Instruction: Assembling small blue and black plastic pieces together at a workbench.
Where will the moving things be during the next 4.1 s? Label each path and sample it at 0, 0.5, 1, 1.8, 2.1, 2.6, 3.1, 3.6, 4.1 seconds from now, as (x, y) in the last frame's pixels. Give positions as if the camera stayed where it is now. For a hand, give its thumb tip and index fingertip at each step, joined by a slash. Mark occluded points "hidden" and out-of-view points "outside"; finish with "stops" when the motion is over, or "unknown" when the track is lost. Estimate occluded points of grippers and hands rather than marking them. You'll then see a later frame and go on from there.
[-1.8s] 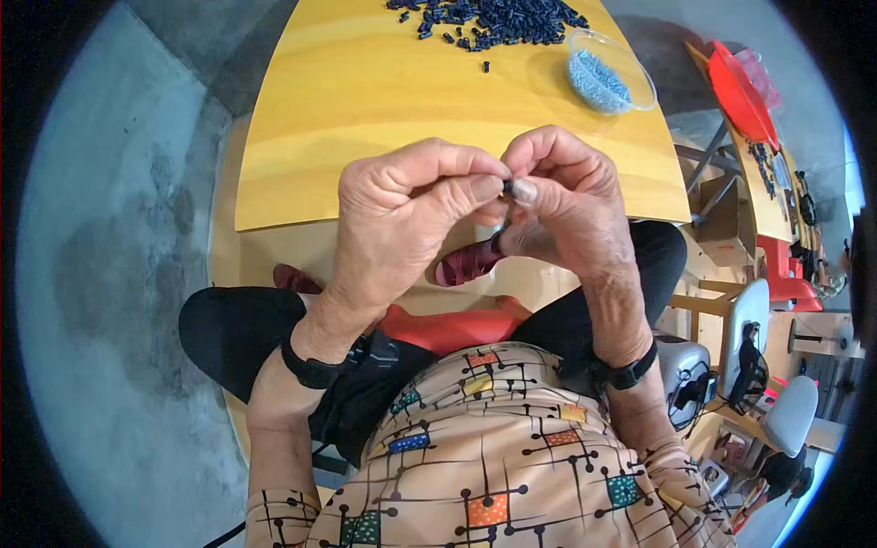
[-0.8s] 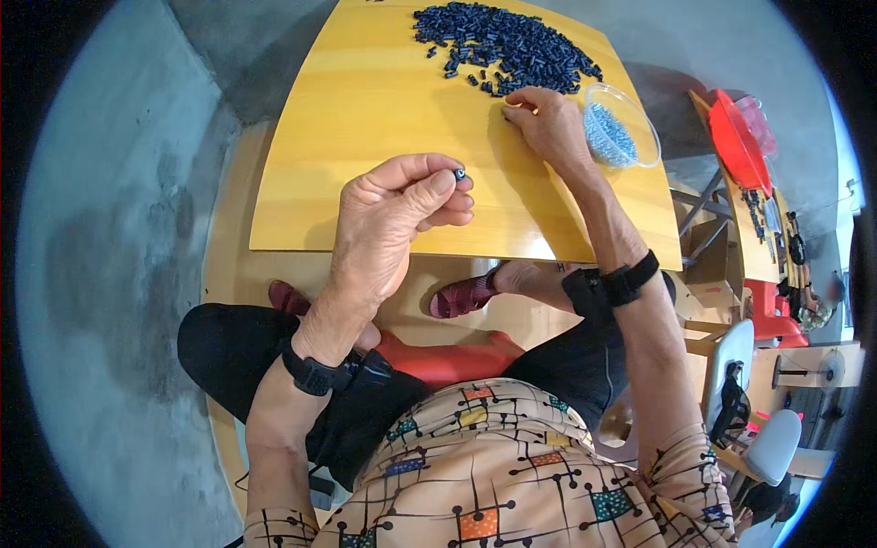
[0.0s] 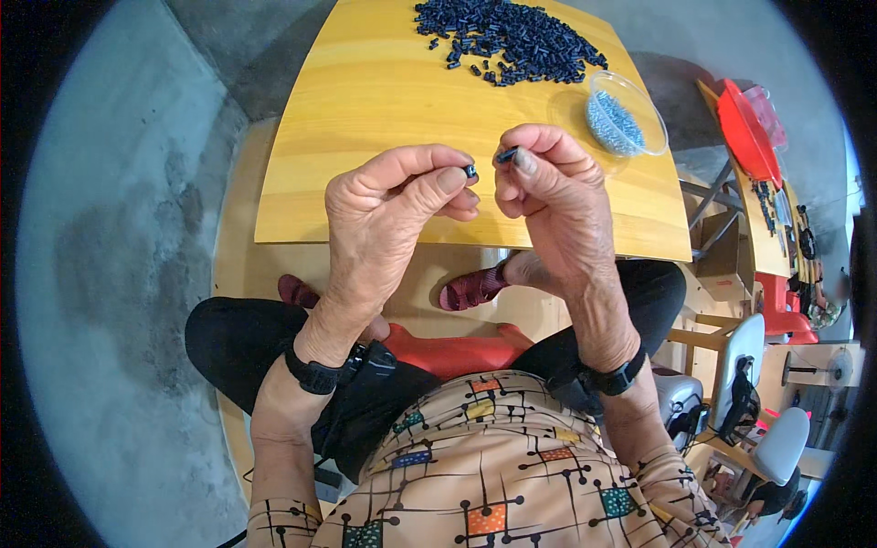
black plastic sleeve with silvery-blue insert: (469, 171) (475, 177) (477, 182) (482, 187) (482, 187) (483, 186) (483, 199) (483, 212) (499, 234)
small black plastic tube: (506, 156) (492, 175) (491, 182) (487, 187) (489, 186) (493, 185) (505, 206) (506, 219) (515, 236)
left hand: (457, 174)/(462, 160) (460, 179)/(465, 165) (464, 183)/(468, 172) (469, 190)/(473, 181) (466, 185)/(470, 176) (465, 188)/(467, 176) (473, 201)/(467, 179) (482, 226)/(474, 195) (490, 244)/(486, 221)
right hand: (521, 156)/(506, 139) (505, 184)/(499, 162) (500, 185)/(502, 171) (493, 187)/(492, 177) (488, 184)/(488, 175) (506, 176)/(487, 175) (524, 195)/(504, 192) (526, 208)/(501, 202) (528, 225)/(500, 201)

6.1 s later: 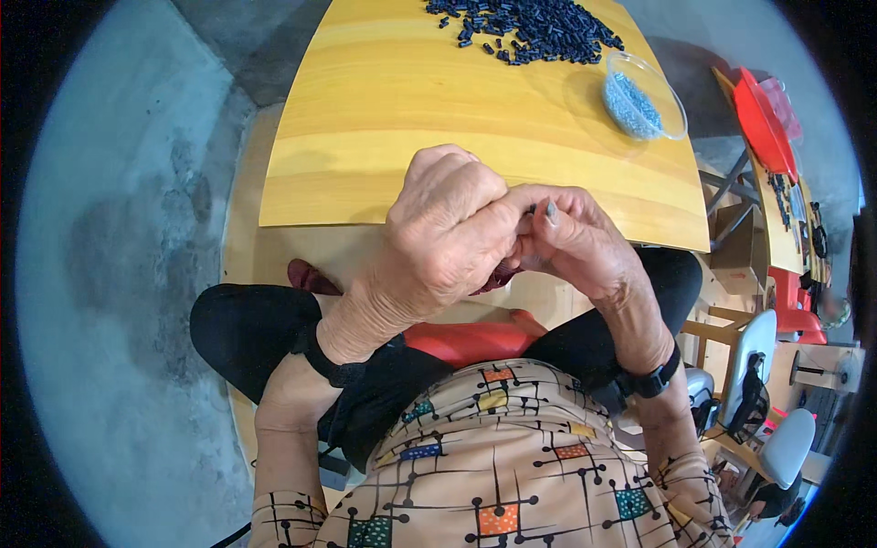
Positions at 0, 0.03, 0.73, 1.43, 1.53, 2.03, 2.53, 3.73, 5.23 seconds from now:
left hand: (507, 218)/(521, 198) (507, 220)/(521, 200) (517, 250)/(532, 230) (540, 268)/(565, 226) (549, 269)/(574, 230) (576, 279)/(590, 253) (581, 260)/(589, 239) (526, 159)/(534, 129) (508, 141)/(507, 127)
right hand: (551, 207)/(501, 220) (551, 208)/(500, 223) (549, 237)/(514, 243) (559, 280)/(529, 258) (564, 288)/(537, 266) (570, 289)/(549, 287) (590, 264)/(561, 271) (732, 162)/(736, 141) (530, 68)/(530, 61)

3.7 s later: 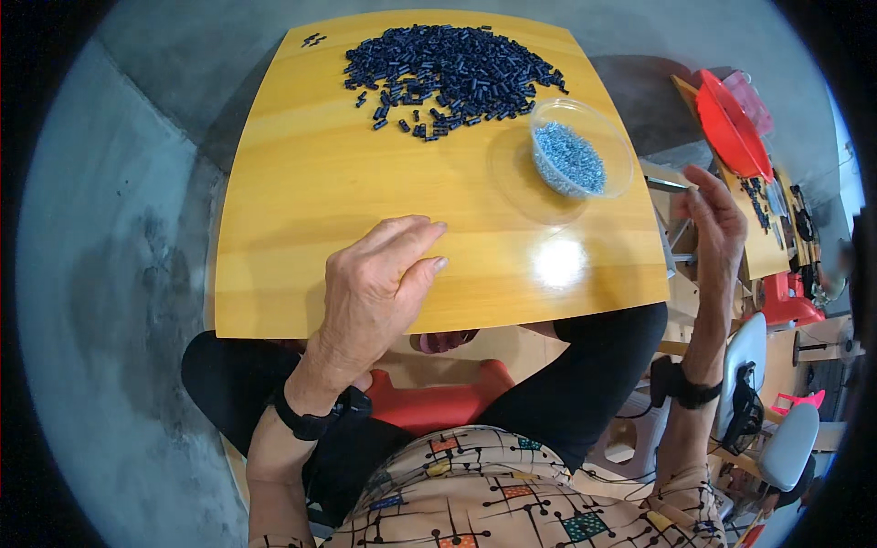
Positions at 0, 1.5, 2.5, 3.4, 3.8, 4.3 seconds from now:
black plastic sleeve: hidden (446, 132) (453, 230) (459, 242) stops
left hand: (435, 260)/(437, 230) (420, 238)/(419, 222) (432, 232)/(447, 220) (442, 237)/(461, 231) stops
right hand: (688, 198)/(691, 170) (454, 134)/(453, 127) (463, 250)/(467, 230) (592, 162)/(592, 150) (566, 172)/(564, 162) (574, 156)/(569, 152)

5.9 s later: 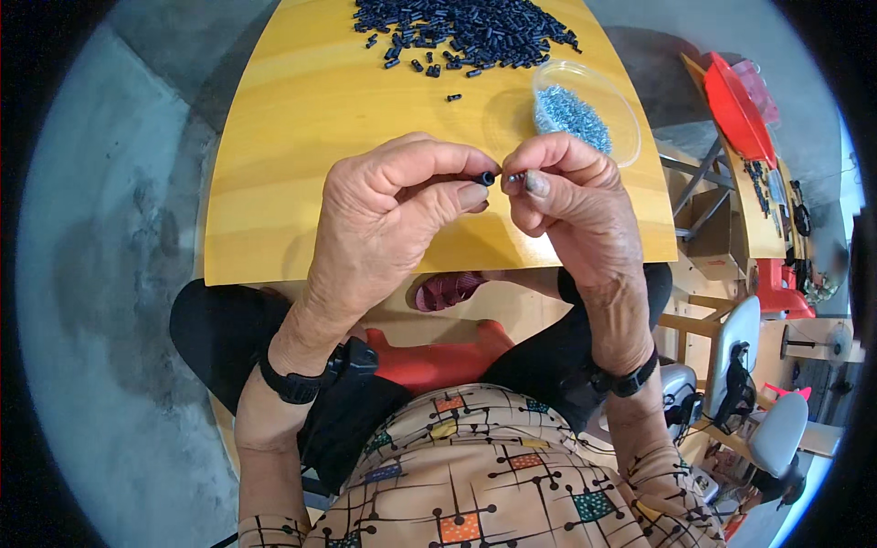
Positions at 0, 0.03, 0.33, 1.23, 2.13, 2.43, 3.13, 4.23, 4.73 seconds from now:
black plastic sleeve: (484, 178) (483, 181) (485, 188) (461, 184) (461, 203) (456, 208) (453, 214) (439, 215) (442, 218)
tiny silvery-blue insert: (514, 178) (513, 179) (503, 189) (504, 180) (472, 199) (470, 203) (466, 212) (456, 208) (456, 210)
left hand: (477, 191)/(482, 168) (476, 193)/(481, 170) (473, 201)/(478, 181) (449, 193)/(457, 184) (448, 204)/(456, 198) (445, 205)/(452, 207) (437, 203)/(451, 208) (424, 204)/(439, 207) (430, 211)/(446, 210)
right hand: (528, 177)/(514, 164) (525, 177)/(513, 165) (513, 190)/(503, 173) (515, 166)/(496, 170) (478, 190)/(467, 160) (472, 196)/(460, 167) (474, 196)/(438, 185) (462, 205)/(429, 185) (453, 207)/(431, 187)

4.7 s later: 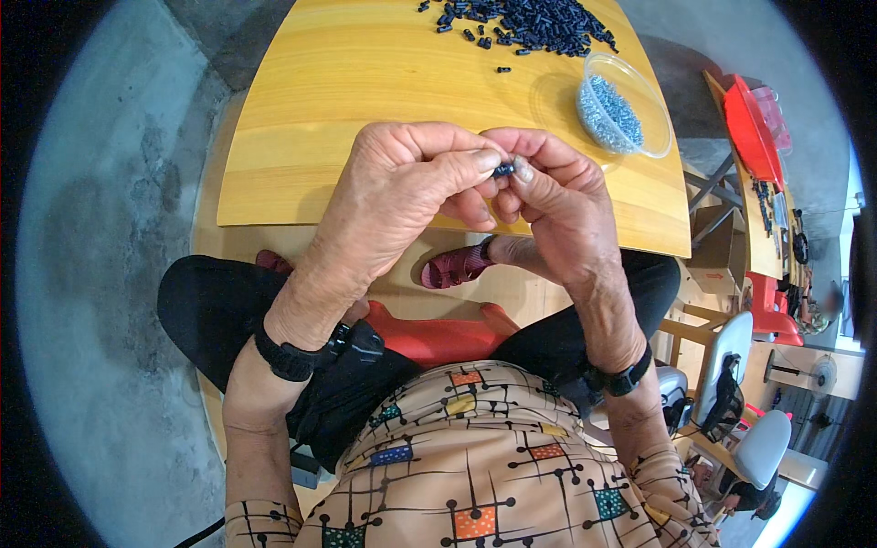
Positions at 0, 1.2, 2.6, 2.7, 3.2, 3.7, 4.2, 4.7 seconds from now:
black plastic sleeve: (503, 170) (473, 192) (424, 134) (432, 137) (444, 147) (451, 160) (453, 166) (454, 170)
small black plastic tube: (503, 70) (503, 70) (512, 86) (505, 103) (466, 145) (473, 158) (477, 166) (479, 170)
left hand: (496, 160)/(504, 165) (466, 189)/(477, 188) (417, 140)/(429, 130) (423, 141)/(435, 131) (435, 156)/(442, 138) (444, 172)/(445, 151) (446, 179)/(440, 159) (448, 182)/(448, 163)
right hand: (513, 163)/(488, 142) (483, 197)/(472, 181) (520, 71)/(502, 70) (517, 88)/(493, 83) (490, 138)/(469, 121) (496, 152)/(479, 129) (498, 163)/(484, 137) (499, 169)/(488, 141)

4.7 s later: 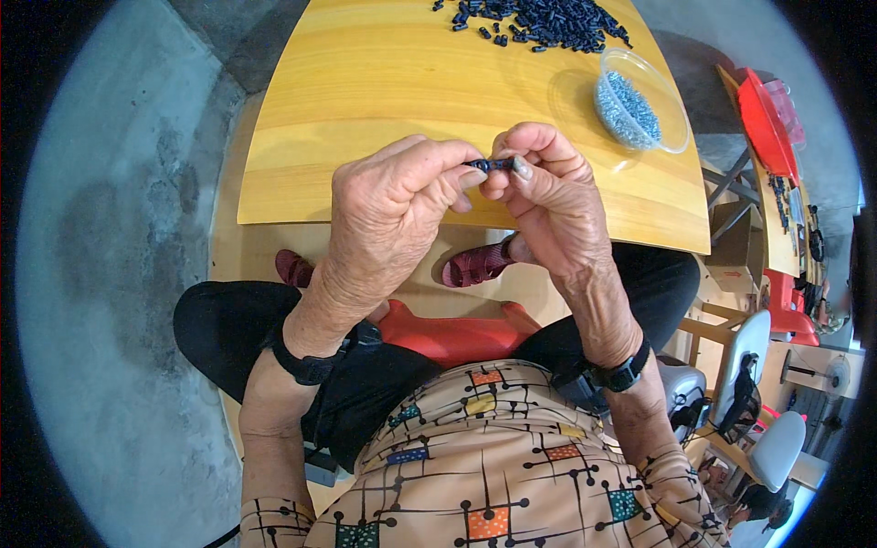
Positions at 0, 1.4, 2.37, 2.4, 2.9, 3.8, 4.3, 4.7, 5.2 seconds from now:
black plastic sleeve: (478, 164) (484, 179) (491, 183) (491, 183) (484, 179) hidden hidden hidden hidden
small black plastic tube: (503, 164) (499, 178) (503, 183) (503, 183) (493, 178) hidden hidden hidden hidden
left hand: (472, 177)/(472, 158) (475, 189)/(475, 171) (469, 195)/(483, 171) (468, 195)/(484, 169) (468, 189)/(484, 161) (483, 243)/(508, 206) (490, 229)/(518, 198) (492, 225)/(510, 193) (487, 196)/(488, 180)
right hand: (522, 163)/(511, 136) (517, 174)/(486, 135) (512, 182)/(457, 153) (514, 182)/(457, 152) (504, 176)/(459, 145) (526, 239)/(469, 239) (521, 242)/(476, 225) (509, 233)/(479, 225) (498, 196)/(474, 205)

